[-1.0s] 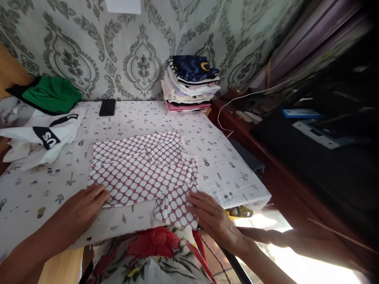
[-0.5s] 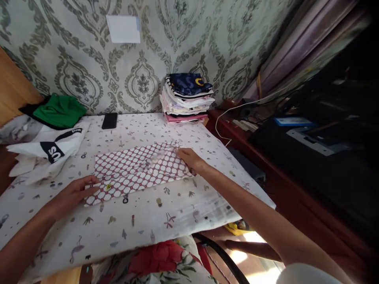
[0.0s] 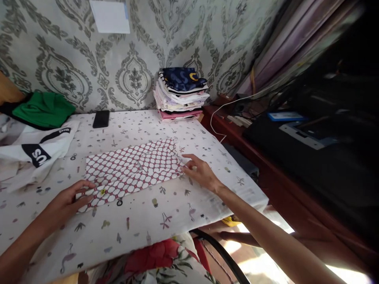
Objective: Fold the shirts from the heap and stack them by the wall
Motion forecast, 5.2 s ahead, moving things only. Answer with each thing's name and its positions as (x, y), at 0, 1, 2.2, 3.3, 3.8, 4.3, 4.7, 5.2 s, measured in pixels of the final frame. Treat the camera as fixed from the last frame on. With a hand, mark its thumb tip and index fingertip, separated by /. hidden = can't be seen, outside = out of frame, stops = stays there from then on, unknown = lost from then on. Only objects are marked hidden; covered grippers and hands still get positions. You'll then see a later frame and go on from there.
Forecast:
right hand: (182, 166)/(180, 157) (191, 168)/(185, 166) (148, 152)/(147, 148) (174, 137)/(174, 138) (171, 139)/(171, 139) (172, 138)/(170, 137) (153, 167)/(151, 155) (147, 148)/(147, 141)

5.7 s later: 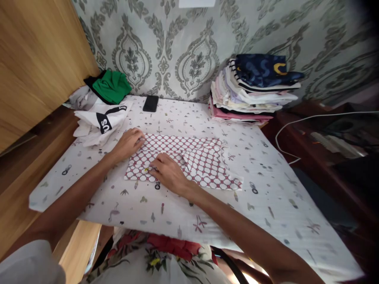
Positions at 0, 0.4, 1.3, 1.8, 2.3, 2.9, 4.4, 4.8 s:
white shirt with red lattice pattern: (182, 161) (181, 161) (179, 160) (183, 158) (199, 161) (199, 158) (201, 160) (223, 161)
left hand: (146, 142)/(146, 140) (137, 166)/(134, 165) (140, 133)/(138, 130) (148, 130)/(145, 128) (192, 135)/(187, 136) (190, 172)/(190, 153) unknown
right hand: (152, 168)/(152, 166) (153, 165)/(150, 167) (134, 178)/(134, 174) (149, 171)/(143, 169) (191, 178)/(197, 178) (196, 166)/(194, 163) (168, 174)/(167, 170) (217, 173)/(218, 173)

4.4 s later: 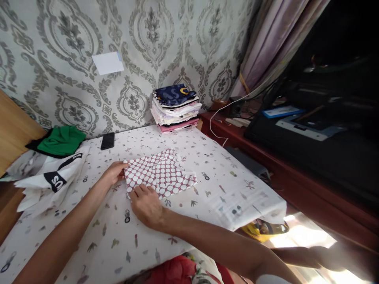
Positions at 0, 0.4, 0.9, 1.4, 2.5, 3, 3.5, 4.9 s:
white shirt with red lattice pattern: (158, 174) (168, 168) (177, 173) (177, 169) (174, 170) (177, 174) (171, 162) hidden
right hand: (132, 201)/(131, 198) (161, 181)/(162, 180) (193, 177)/(189, 171) (172, 192)/(168, 183) (179, 158)/(174, 154) (168, 158)/(168, 154) (178, 143)/(179, 139) unknown

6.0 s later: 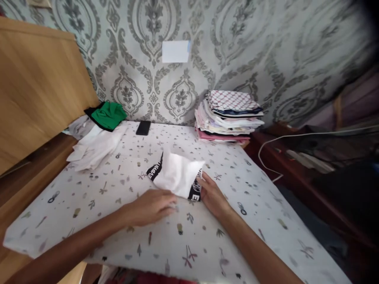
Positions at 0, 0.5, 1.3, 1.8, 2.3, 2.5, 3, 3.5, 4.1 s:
white T-shirt with black print: (176, 175) (185, 186) (165, 153) (181, 175) (183, 177) (177, 183) (180, 131) (177, 167) (176, 170)
left hand: (176, 210)/(176, 209) (161, 178)/(167, 182) (131, 142)/(132, 142) (143, 166)/(147, 163) (132, 175)/(135, 180) (98, 175)/(99, 178) (123, 108)/(113, 102) (120, 173)/(121, 171) (132, 183)/(133, 184)
right hand: (196, 173)/(192, 169) (198, 182)/(189, 182) (208, 148)/(212, 148) (211, 185)/(213, 187) (224, 185)/(223, 185) (245, 199)/(241, 199) (248, 116)/(258, 119) (228, 181)/(228, 180) (211, 178)/(207, 171)

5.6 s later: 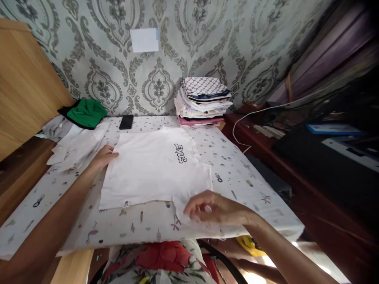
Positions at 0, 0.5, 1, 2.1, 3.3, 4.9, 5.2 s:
left hand: (120, 154)/(115, 152) (115, 150)/(111, 148) (127, 133)/(122, 130) (135, 141)/(137, 137) (114, 154)/(116, 157) (127, 127)/(125, 129) (128, 133)/(127, 134)
right hand: (191, 213)/(184, 212) (186, 168)/(182, 170) (180, 131)/(180, 131) (179, 154)/(175, 152) (204, 165)/(193, 165) (182, 113)/(187, 113) (181, 120)/(181, 117)

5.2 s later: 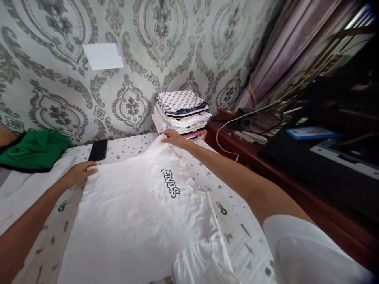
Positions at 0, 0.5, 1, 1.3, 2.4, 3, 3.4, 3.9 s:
white T-shirt with black print: (139, 217) (140, 217) (144, 216) (144, 216) (137, 228) (140, 229) (140, 230) (141, 226)
left hand: (97, 170)/(97, 170) (175, 174)/(177, 170) (179, 167)/(177, 160) (175, 169)/(175, 160) (86, 181)/(91, 183) (78, 200)/(87, 198) (86, 200)/(90, 200) (94, 192)/(95, 192)
right hand: (161, 141)/(161, 138) (160, 137)/(159, 137) (161, 140)/(161, 139) (163, 147)/(164, 145) (177, 176)/(170, 177) (179, 192)/(173, 192) (174, 166)/(173, 172) (177, 157)/(177, 158)

